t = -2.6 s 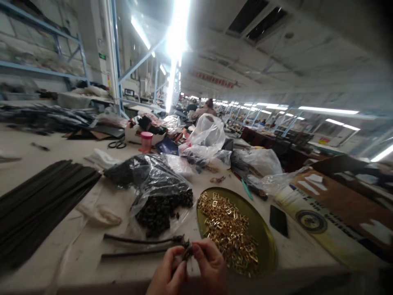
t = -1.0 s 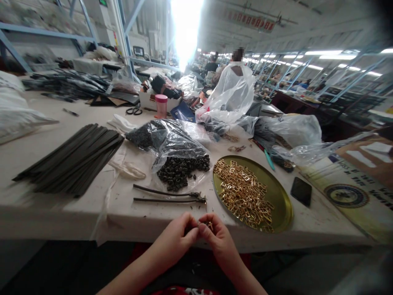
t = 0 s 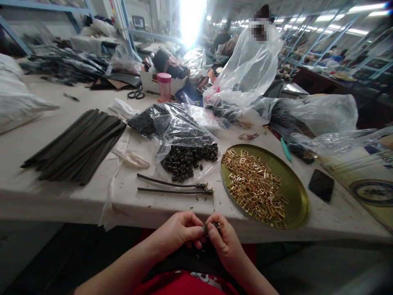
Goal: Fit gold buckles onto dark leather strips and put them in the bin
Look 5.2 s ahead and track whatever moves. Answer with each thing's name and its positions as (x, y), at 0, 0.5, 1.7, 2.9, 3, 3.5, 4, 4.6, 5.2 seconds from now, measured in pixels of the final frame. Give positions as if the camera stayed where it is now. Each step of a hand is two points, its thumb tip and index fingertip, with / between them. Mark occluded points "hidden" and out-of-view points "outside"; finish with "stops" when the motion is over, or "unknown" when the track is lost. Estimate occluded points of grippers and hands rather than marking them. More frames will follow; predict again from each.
dark leather strip with gold buckle: (201, 231) (192, 213) hidden (173, 185) stops
dark leather strip: hidden hidden (71, 136) (198, 223) (197, 219) (195, 217) (198, 223) (196, 217) (172, 211)
small dark leather loop: (206, 229) (207, 210) hidden (204, 189) (204, 189) (204, 189) (204, 189) (204, 189) hidden
left hand: (206, 230)/(200, 231) (191, 218)/(194, 214) (89, 143)/(86, 144) (203, 229)/(200, 223) (202, 224)/(199, 221) (195, 224)/(196, 220) (196, 229)/(200, 225) (193, 225)/(198, 220) (181, 196)/(180, 203)
right hand: (208, 225)/(207, 230) (213, 207)/(208, 203) unknown

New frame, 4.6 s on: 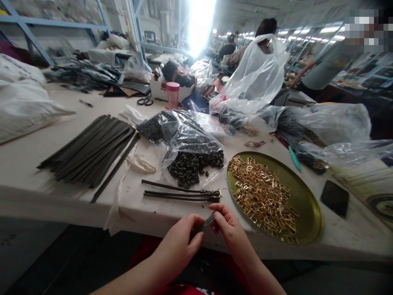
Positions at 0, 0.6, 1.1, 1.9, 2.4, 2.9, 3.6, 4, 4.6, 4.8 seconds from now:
dark leather strip: (203, 225) (179, 218) (187, 208) (205, 229) (195, 221) (195, 224) (196, 232) (198, 229) (196, 218) (199, 232)
small dark leather loop: hidden (203, 171) (203, 206) (210, 233) (207, 222) (207, 229) (209, 233) (210, 229) (219, 219) (219, 223)
left hand: (200, 234)/(204, 229) (188, 203)/(187, 210) (204, 206)/(199, 210) (202, 229)/(203, 233) (202, 222)/(204, 223) (202, 229)/(204, 231) (204, 234)/(205, 236) (208, 228)/(206, 235) (208, 221)/(203, 234) (213, 236)/(209, 262)
right hand: (213, 211)/(210, 210) (205, 175)/(203, 173) (206, 204)/(205, 203) (211, 223)/(213, 229) (211, 222)/(212, 223) (208, 228)/(208, 230) (211, 235)/(210, 235) (212, 232)/(212, 230) (221, 224)/(221, 215) (222, 228)/(222, 218)

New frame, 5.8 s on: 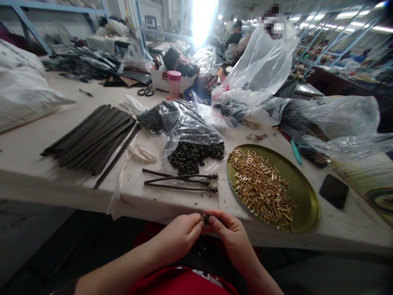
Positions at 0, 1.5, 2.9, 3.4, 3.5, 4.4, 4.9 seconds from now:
dark leather strip: (202, 222) (181, 184) (182, 196) (182, 193) (184, 193) (195, 194) (188, 193)
gold buckle: hidden hidden hidden hidden (234, 159) (206, 200) (201, 200)
left hand: (205, 224)/(204, 239) (183, 181)/(184, 195) (185, 195)/(186, 204) (186, 194)/(186, 203) (187, 195)/(187, 203) (204, 198)/(201, 203) (199, 194)/(197, 200)
right hand: (209, 220)/(204, 215) (218, 158)/(217, 155) (203, 163)/(202, 163) (218, 161)/(217, 161) (231, 160)/(230, 162) (208, 198)/(209, 201) (200, 208)/(200, 205)

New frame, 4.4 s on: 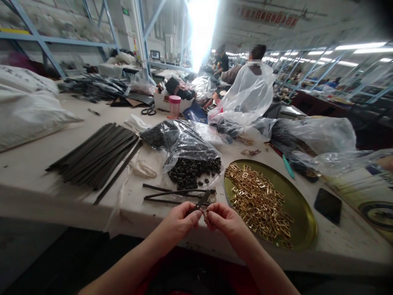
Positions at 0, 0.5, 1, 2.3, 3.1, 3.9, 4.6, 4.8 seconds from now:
dark leather strip: (195, 208) (188, 208) (192, 215) (192, 219) (195, 223) (198, 227) (198, 231) (197, 239)
gold buckle: (205, 215) (200, 214) (200, 215) (202, 218) (200, 226) (201, 231) (199, 233) (199, 238)
left hand: (203, 212)/(201, 218) (199, 209)/(196, 214) (202, 218)/(199, 225) (201, 219)/(196, 226) (199, 229)/(204, 227) (204, 230)/(198, 236) (200, 234)/(195, 239) (200, 240)/(195, 243)
right hand: (207, 213)/(209, 216) (200, 222)/(200, 220) (203, 215)/(201, 213) (201, 222)/(198, 213) (203, 225)/(200, 218) (205, 231)/(205, 232) (211, 229)/(203, 233) (204, 243)/(199, 242)

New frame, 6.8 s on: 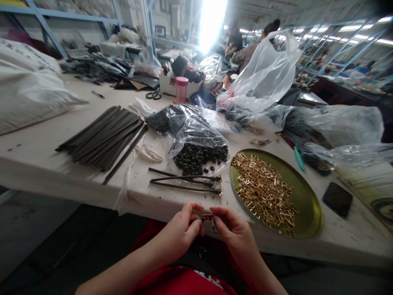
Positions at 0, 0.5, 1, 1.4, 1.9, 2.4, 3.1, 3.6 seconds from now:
dark leather strip: (200, 218) (206, 215) (193, 201) (188, 189) (197, 204) stops
gold buckle: (212, 221) (211, 215) (202, 198) (197, 186) (207, 201) (209, 203) (204, 200) (204, 201)
small dark leather loop: hidden hidden (204, 168) (209, 177) (213, 204) (211, 202) (202, 200) (202, 202)
left hand: (200, 222)/(204, 214) (207, 219)/(215, 216) (200, 200)/(199, 204) (197, 187)/(196, 193) (206, 203)/(204, 208) (209, 207)/(207, 206) (203, 203)/(201, 201) (203, 205)/(203, 204)
right hand: (213, 218)/(210, 212) (209, 210)/(208, 200) (207, 169)/(205, 169) (209, 177)/(208, 178) (216, 201)/(211, 202) (213, 201)/(209, 201) (207, 203)/(208, 204) (209, 209)/(207, 206)

